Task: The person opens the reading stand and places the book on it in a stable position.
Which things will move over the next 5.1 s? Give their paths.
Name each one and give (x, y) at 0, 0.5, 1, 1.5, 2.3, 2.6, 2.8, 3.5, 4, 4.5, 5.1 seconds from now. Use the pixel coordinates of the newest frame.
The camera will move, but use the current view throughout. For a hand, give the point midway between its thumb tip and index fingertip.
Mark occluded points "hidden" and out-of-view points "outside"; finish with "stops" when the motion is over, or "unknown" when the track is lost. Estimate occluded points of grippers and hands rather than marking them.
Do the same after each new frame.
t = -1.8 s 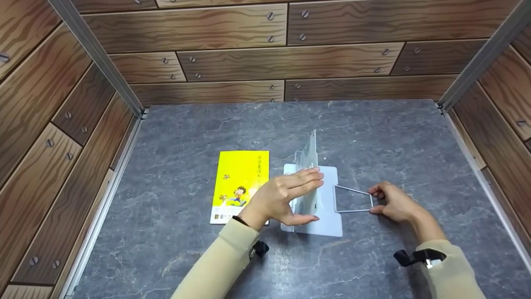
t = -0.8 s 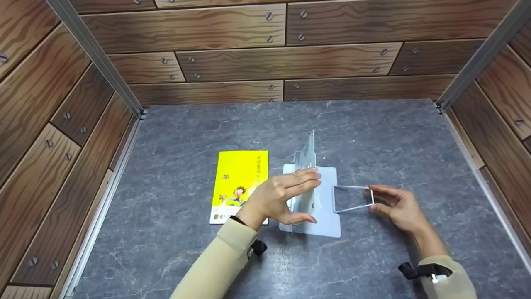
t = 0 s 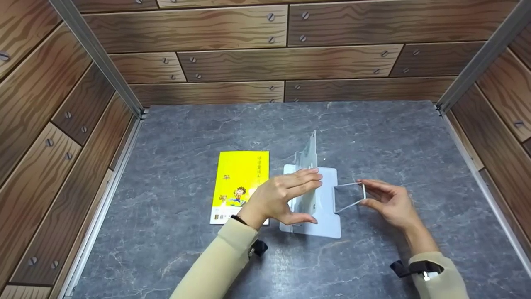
left hand: (326, 206) (329, 206) (330, 206) (337, 208) (347, 211) (350, 212) (352, 213) (357, 215) stops
right hand: (367, 195) (359, 193) (352, 192) (348, 191) (345, 190) (345, 191) (346, 192) stops

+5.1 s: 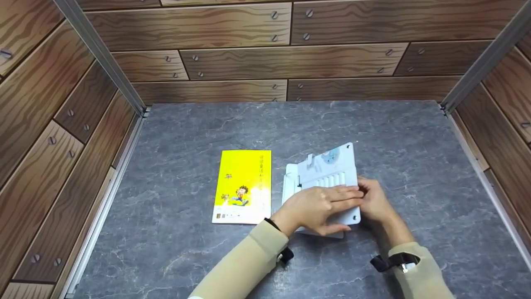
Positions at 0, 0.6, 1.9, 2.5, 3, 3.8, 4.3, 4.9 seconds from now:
left hand: (360, 218) (356, 216) (340, 174) (338, 153) (341, 151) (339, 153) (334, 153) (331, 152)
right hand: (347, 195) (350, 192) (373, 198) (371, 208) (360, 216) (364, 214) (369, 212) (373, 209)

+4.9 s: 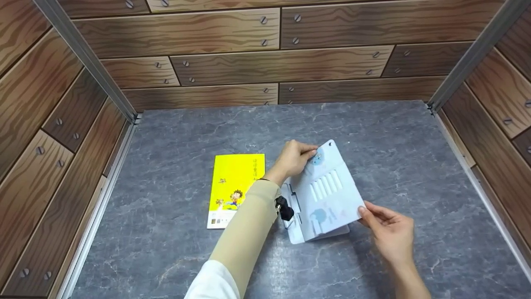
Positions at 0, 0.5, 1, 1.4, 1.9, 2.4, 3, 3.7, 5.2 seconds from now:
left hand: (323, 154) (321, 154) (318, 154) (316, 155) (312, 155) (309, 157) (306, 160) (303, 162) (297, 167)
right hand: (366, 208) (370, 205) (372, 201) (374, 197) (375, 191) (376, 186) (376, 182) (375, 177) (372, 168)

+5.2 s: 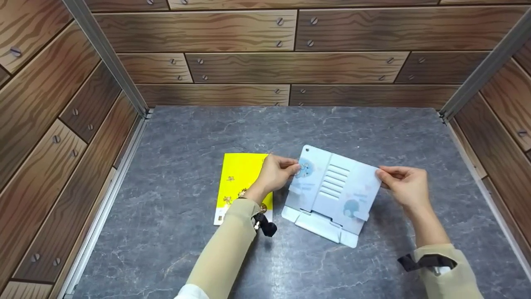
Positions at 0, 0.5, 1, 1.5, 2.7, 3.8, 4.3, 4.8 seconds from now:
left hand: (306, 168) (305, 170) (305, 172) (304, 173) (303, 175) (304, 176) (296, 173) (276, 170)
right hand: (382, 173) (380, 169) (379, 165) (378, 162) (374, 160) (376, 158) (384, 156) (367, 159)

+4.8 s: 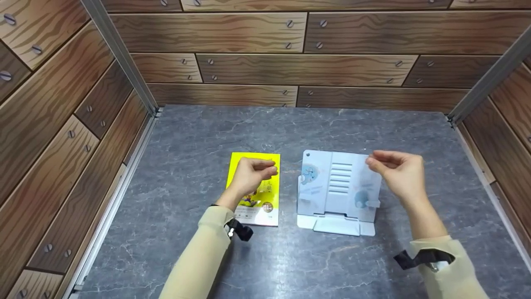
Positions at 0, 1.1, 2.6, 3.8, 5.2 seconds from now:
left hand: (283, 170) (247, 174) (233, 186) (237, 184) (229, 183)
right hand: (374, 160) (320, 179) (288, 199) (287, 199) (277, 200)

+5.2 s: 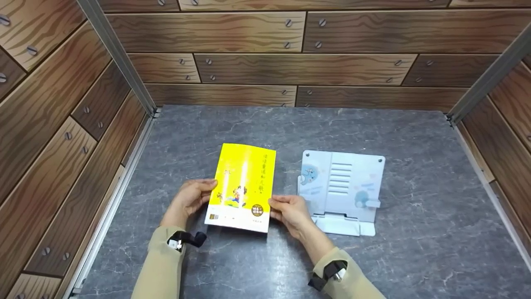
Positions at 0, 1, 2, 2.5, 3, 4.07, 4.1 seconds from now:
yellow children's book: (242, 187) (244, 177) (258, 160) (270, 151) (281, 145) (310, 137) (311, 137)
left hand: (228, 184) (228, 178) (239, 164) (249, 157) (260, 152) (287, 145) (288, 145)
right hand: (277, 201) (278, 190) (295, 171) (307, 164) (319, 158) (347, 152) (348, 151)

